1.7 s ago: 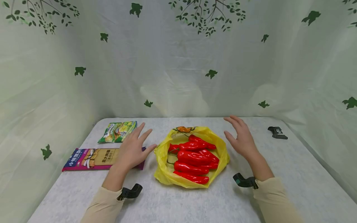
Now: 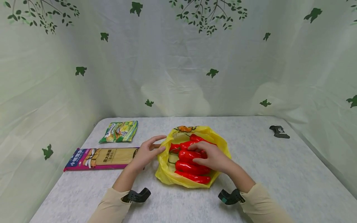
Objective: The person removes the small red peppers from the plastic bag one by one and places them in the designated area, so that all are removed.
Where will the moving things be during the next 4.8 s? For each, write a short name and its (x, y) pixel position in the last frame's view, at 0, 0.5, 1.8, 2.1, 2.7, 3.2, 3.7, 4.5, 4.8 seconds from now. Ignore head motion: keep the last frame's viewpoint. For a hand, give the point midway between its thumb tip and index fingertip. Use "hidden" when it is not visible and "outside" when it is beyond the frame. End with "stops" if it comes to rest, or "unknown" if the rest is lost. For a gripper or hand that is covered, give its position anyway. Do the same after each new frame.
red pepper: (192, 157) (192, 156) (197, 148) (207, 137) (221, 127) (228, 126) (233, 128) (236, 134) (238, 138)
right hand: (185, 156) (186, 157) (192, 148) (200, 137) (217, 124) (222, 128) (228, 127) (231, 133) (231, 136)

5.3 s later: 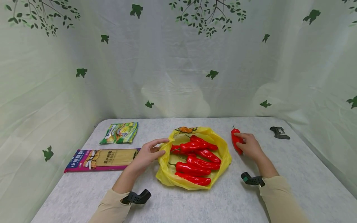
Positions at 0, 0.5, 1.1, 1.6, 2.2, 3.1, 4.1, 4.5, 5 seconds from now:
right hand: (230, 139) (230, 138) (231, 130) (225, 125) (209, 132) (193, 156) (191, 163) (191, 163) (191, 160)

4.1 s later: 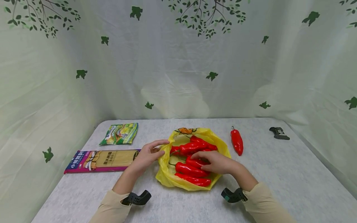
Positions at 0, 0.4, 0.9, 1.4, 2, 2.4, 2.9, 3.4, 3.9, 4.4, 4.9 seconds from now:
red pepper: (198, 163) (197, 162) (197, 160) (198, 157) (201, 152) (203, 144) (208, 137) (217, 129) (226, 126) (234, 127) (242, 129)
right hand: (191, 165) (190, 164) (190, 161) (192, 157) (196, 151) (198, 148) (204, 140) (213, 132) (223, 127) (232, 125) (237, 125)

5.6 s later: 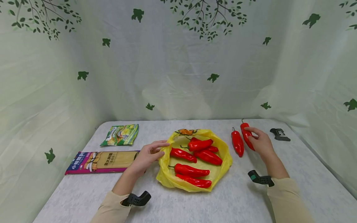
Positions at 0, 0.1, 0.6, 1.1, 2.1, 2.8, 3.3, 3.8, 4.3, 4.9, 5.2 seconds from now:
red pepper: (248, 136) (249, 137) (249, 142) (247, 144) (246, 148) stops
right hand: (242, 132) (242, 133) (243, 136) (241, 139) (235, 130) (220, 132) (205, 139) (191, 151) (182, 165) (180, 169) (179, 170)

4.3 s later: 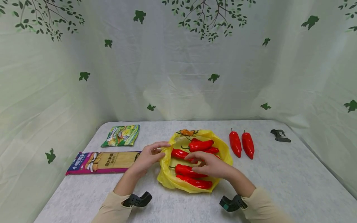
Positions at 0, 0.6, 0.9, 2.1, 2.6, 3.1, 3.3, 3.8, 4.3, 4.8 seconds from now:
red pepper: (190, 172) (190, 172) (190, 171) (190, 170) (194, 163) (204, 149) (209, 143) (223, 132) (236, 127) (247, 126)
right hand: (184, 165) (181, 169) (180, 170) (184, 168) (188, 165) (197, 154) (202, 148) (216, 134) (228, 126) (239, 123)

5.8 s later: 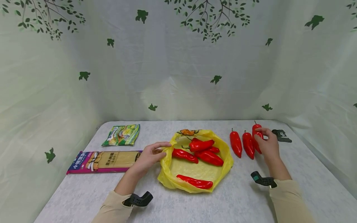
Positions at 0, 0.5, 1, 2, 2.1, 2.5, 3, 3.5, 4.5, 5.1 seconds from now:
red pepper: (258, 138) (259, 142) (259, 143) (258, 146) stops
right hand: (251, 131) (253, 135) (253, 138) (252, 132) (250, 131) (242, 128) (228, 130) (215, 136) (192, 166) (186, 177)

